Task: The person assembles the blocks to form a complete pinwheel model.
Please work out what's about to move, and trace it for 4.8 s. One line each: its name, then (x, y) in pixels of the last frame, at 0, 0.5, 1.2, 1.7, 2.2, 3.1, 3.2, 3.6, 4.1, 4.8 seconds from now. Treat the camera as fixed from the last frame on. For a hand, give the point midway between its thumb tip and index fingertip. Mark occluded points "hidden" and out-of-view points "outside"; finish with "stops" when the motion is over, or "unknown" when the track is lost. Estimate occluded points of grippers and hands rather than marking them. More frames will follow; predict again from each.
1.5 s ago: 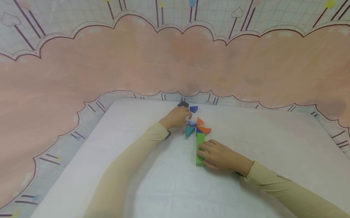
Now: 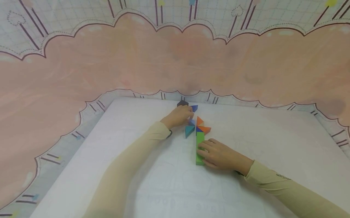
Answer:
left hand: (187, 121) (188, 122) (183, 131) (184, 127) (183, 124) (186, 124) (186, 125) (186, 124) (189, 107) (189, 108)

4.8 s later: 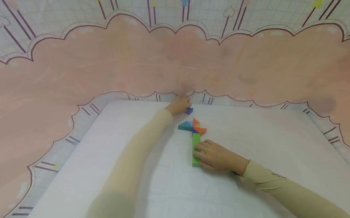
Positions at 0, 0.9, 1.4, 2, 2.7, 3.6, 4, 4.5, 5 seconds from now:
dark blue triangle block: (189, 111) (173, 124) (179, 134) (184, 135) stops
black triangle block: (178, 105) (178, 105) (178, 105) (178, 105) (179, 106) (177, 108) (173, 115) (170, 128) (173, 142)
left hand: (184, 109) (168, 122) (173, 133) (177, 121) (175, 103) (171, 109) (168, 116) (164, 131) (167, 141)

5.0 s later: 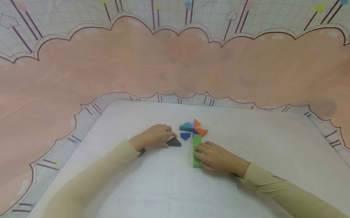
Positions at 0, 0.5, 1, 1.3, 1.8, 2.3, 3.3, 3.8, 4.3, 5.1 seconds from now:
black triangle block: (174, 142) (180, 145) (183, 145) (185, 147) (187, 145) (189, 140) (189, 136) stops
left hand: (169, 142) (177, 142) (174, 144) (177, 149) (180, 147) (181, 142) (177, 136) (176, 132) (177, 132) (181, 133)

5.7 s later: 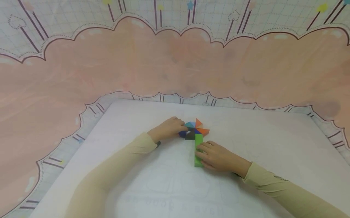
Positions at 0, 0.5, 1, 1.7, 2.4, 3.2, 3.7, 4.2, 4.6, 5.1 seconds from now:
dark blue triangle block: (183, 134) (172, 130) hidden hidden hidden hidden hidden (174, 129) stops
left hand: (179, 134) (170, 128) (184, 136) (180, 137) (184, 134) (187, 131) (187, 135) (176, 130) (180, 132) (170, 127)

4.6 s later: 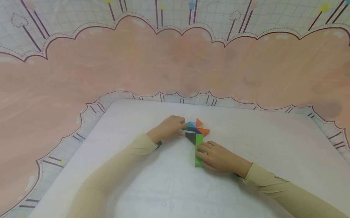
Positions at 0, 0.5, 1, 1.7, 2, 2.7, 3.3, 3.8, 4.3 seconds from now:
dark blue triangle block: (174, 128) (173, 128) (173, 129) (181, 131) (185, 131) (191, 130) stops
left hand: (180, 132) (170, 127) (171, 125) (175, 132) (178, 133) (181, 131) (181, 134) (182, 133) (187, 132)

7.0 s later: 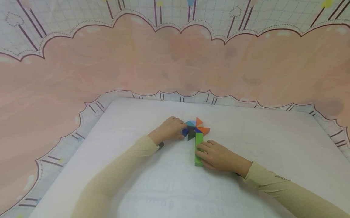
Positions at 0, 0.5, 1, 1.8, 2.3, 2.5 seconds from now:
black triangle block: (191, 134) (191, 135) (191, 134) (188, 134) (178, 140) (178, 140)

